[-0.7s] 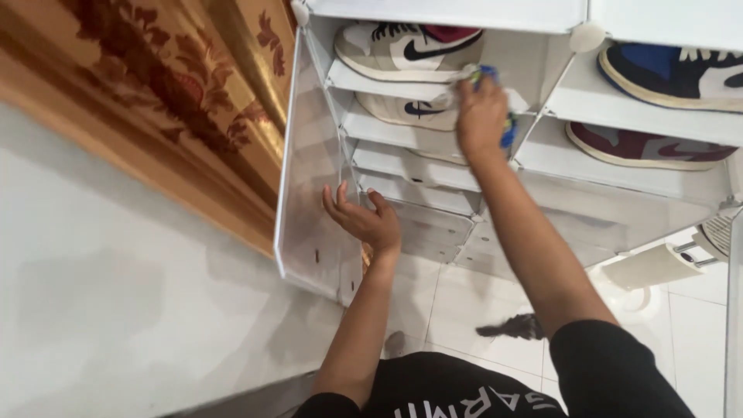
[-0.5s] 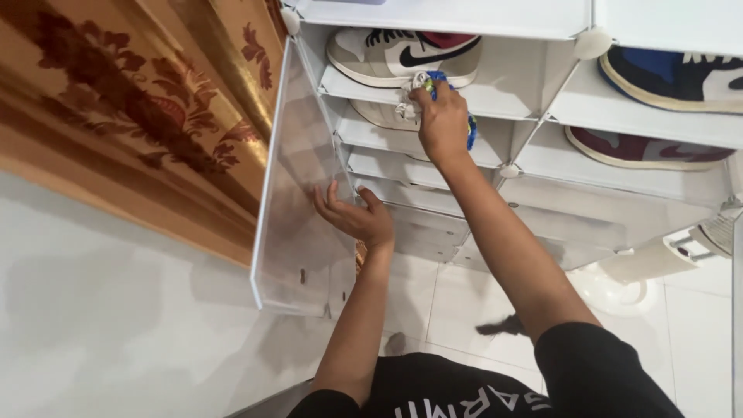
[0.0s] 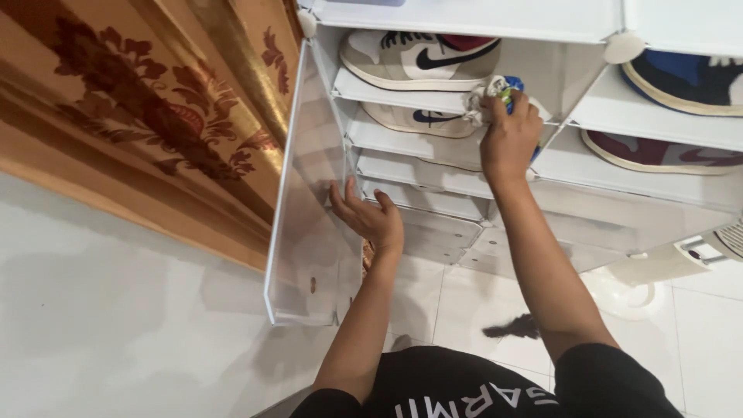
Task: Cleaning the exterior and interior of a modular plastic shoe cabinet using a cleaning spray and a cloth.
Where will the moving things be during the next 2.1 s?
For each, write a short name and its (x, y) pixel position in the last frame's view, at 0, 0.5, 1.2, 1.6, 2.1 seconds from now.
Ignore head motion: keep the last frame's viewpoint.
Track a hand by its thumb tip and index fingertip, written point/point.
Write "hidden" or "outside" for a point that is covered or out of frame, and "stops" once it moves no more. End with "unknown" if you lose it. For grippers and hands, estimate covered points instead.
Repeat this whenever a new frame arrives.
white, blue and green cloth: (497, 100) (382, 92) (492, 117) (489, 148) (481, 150)
left hand: (375, 192)/(349, 179) (373, 194)/(350, 180) (382, 190)/(358, 175) (424, 193)/(404, 162) (431, 196)/(418, 156)
right hand: (498, 118)/(487, 100) (381, 102)/(370, 94) (492, 134)/(486, 124) (495, 164)/(487, 146) (485, 153)/(490, 137)

